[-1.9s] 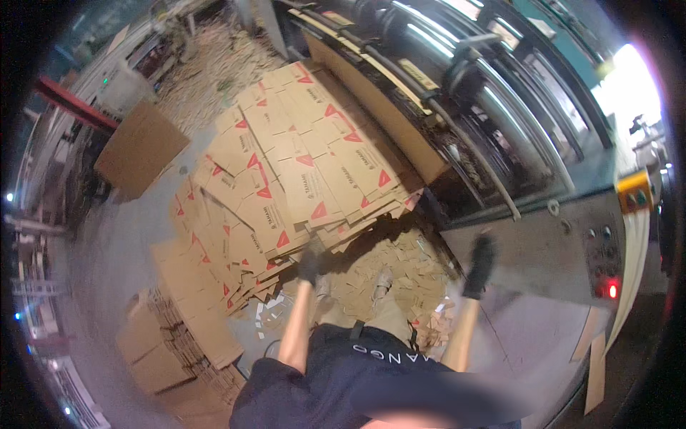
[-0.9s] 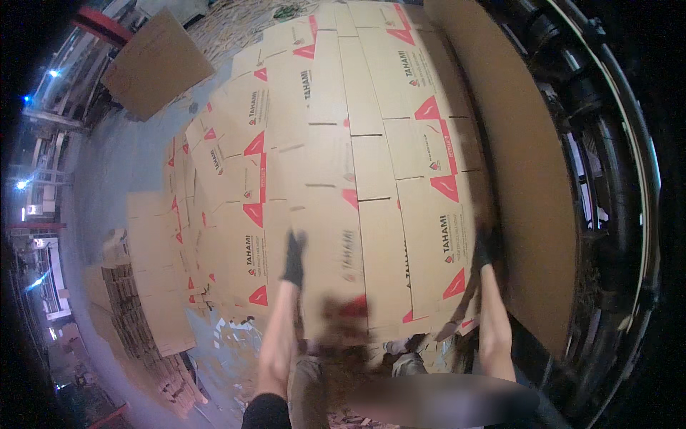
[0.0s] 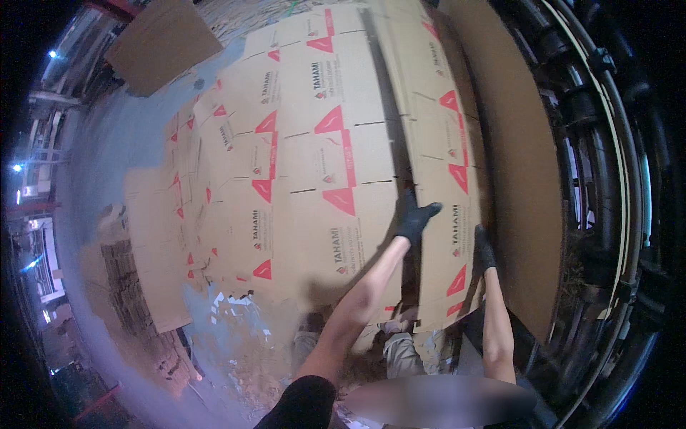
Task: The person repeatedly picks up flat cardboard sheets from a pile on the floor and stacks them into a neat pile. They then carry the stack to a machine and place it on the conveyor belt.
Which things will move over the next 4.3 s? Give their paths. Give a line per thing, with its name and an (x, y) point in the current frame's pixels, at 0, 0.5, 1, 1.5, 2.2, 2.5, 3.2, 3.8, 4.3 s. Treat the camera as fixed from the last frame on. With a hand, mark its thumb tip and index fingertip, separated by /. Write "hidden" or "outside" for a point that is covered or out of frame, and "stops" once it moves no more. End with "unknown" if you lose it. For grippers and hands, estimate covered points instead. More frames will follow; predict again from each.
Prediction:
bundle of printed cardboard sheets: (439, 156) (364, 158) (390, 151) (397, 161) (378, 152) (372, 166) (408, 181) (552, 425) outside
left hand: (441, 202)/(425, 184) (304, 212)/(297, 204) (346, 198)/(332, 190) (352, 215)/(322, 207) (330, 239)/(330, 231) (387, 314)/(364, 289) (403, 210)/(395, 186) outside outside
right hand: (480, 231)/(476, 228) (383, 230)/(405, 220) (436, 233)/(448, 216) (437, 227)/(451, 228) (409, 225)/(422, 222) (398, 237)/(397, 230) (413, 280)/(439, 251) unknown

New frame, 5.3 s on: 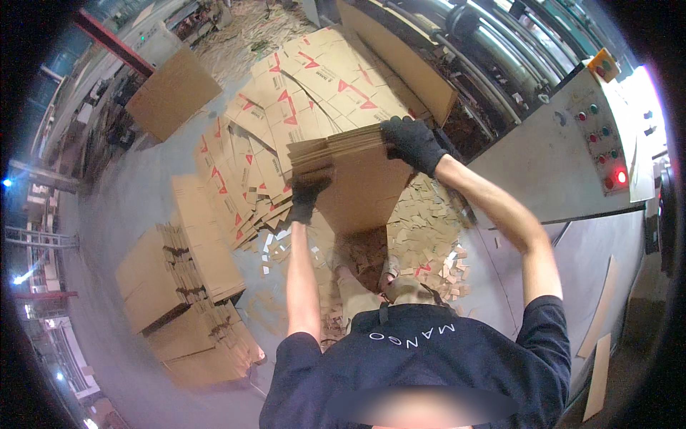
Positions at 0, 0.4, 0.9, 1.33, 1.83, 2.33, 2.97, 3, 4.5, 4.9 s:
bundle of printed cardboard sheets: (354, 177) (368, 174) (353, 170) (339, 165) (232, 156) (129, 307) (189, 408) (192, 409) (176, 353) (166, 349)
left hand: (314, 176)/(316, 167) (329, 162)/(337, 153) (339, 166)/(321, 150) (327, 166)/(311, 151) (142, 186)/(134, 172) (173, 378)/(160, 378) outside outside (170, 350)/(171, 346) (190, 343)/(188, 336)
right hand: (395, 152)/(388, 129) (392, 140)/(368, 130) (323, 134)/(324, 125) (294, 150)/(292, 142) (309, 155)/(323, 116) (113, 299)/(112, 279) (169, 414)/(162, 404) (171, 415)/(164, 405) (197, 334)/(195, 331) (168, 354)/(163, 347)

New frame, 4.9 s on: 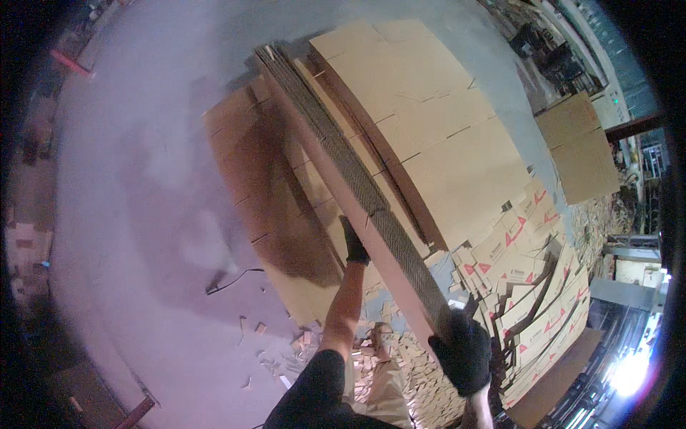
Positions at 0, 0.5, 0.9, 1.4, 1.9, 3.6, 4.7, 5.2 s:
bundle of printed cardboard sheets: (348, 193) (337, 185) (346, 191) (349, 197) (346, 188) hidden hidden hidden
bundle of printed cardboard sheets: (540, 319) (540, 319) (540, 319) (540, 319) (540, 319) (510, 334) (513, 286) (511, 323)
left hand: (345, 221)/(357, 212) (295, 193)/(296, 191) (315, 202)/(319, 200) (323, 221)/(322, 218) (334, 279)/(330, 276) (524, 368)/(522, 367) (543, 319)/(545, 302) (532, 346)/(531, 334)
right hand: (435, 340)/(449, 320) (410, 245)/(410, 242) (416, 259)/(433, 253) (396, 281)/(407, 280) (453, 372)/(460, 369) (511, 390)/(509, 394) (545, 342)/(539, 340) (540, 370)/(538, 372)

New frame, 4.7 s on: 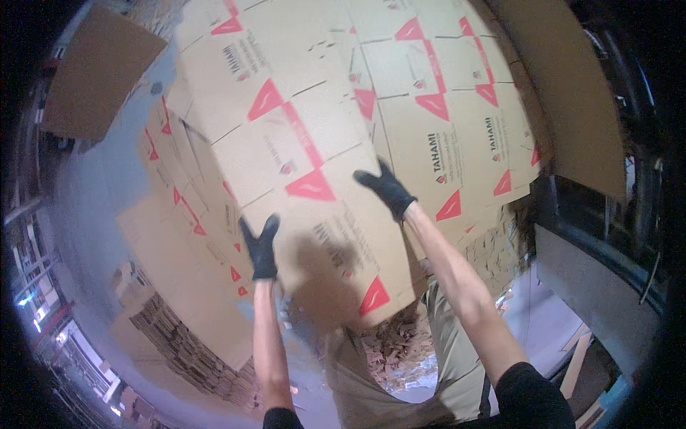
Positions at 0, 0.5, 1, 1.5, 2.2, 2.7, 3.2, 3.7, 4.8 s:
bundle of printed cardboard sheets: (289, 150) (412, 108) (415, 109) (394, 113) (415, 83) (501, 61) hidden hidden outside
left hand: (272, 221)/(241, 214) (374, 188)/(344, 182) (327, 152)/(301, 160) (308, 170)/(309, 166) (475, 262)/(426, 229) (463, 207)/(445, 181) (616, 370)/(635, 349) outside (518, 414)/(529, 404)
right hand: (354, 176)/(359, 166) (468, 151)/(484, 130) (468, 154)/(476, 146) (446, 157)/(453, 152) (435, 182)/(427, 174) (473, 188)/(491, 160) unknown

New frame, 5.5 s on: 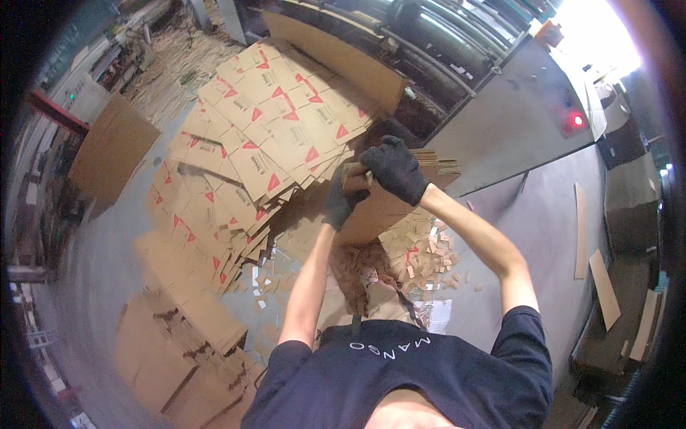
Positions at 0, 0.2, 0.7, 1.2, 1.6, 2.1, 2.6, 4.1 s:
bundle of printed cardboard sheets: (386, 193) (385, 193) (381, 227) (285, 387) (250, 394) outside (198, 410) (148, 336)
left hand: (369, 193)/(354, 166) (369, 191)/(356, 167) (367, 247)/(348, 230) (317, 406)/(317, 425) outside/(280, 425) outside (238, 403)/(238, 401) (288, 361)/(293, 359)
right hand: (369, 177)/(368, 161) (376, 171)/(378, 160) (412, 239)/(395, 205) outside (243, 425)/(226, 423) (243, 365)/(235, 360) (231, 380)/(234, 378) (308, 342)/(308, 339)

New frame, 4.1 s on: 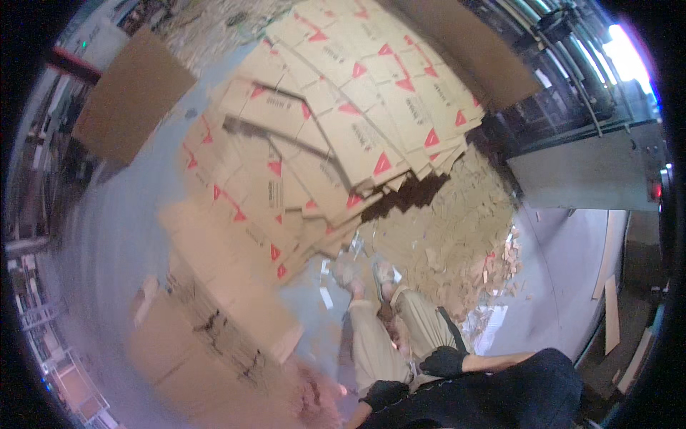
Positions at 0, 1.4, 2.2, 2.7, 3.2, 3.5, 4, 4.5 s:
bundle of printed cardboard sheets: (332, 107) (363, 101) (373, 104) (428, 42) (435, 63) (413, 57) (407, 43) (397, 57)
left hand: (404, 395)/(407, 391) (345, 159)/(343, 164) (352, 118)/(352, 121) (471, 101)/(464, 88) (298, 154)/(283, 160) (288, 165)/(282, 168) (402, 164)/(400, 170) (343, 121)/(342, 127)
right hand: (429, 373)/(425, 369) (423, 125)/(429, 125) (428, 126)/(426, 130) (456, 88)/(456, 75) (474, 74)/(475, 72) (452, 70)/(454, 65) (432, 60)/(428, 48) (434, 75)/(425, 64)

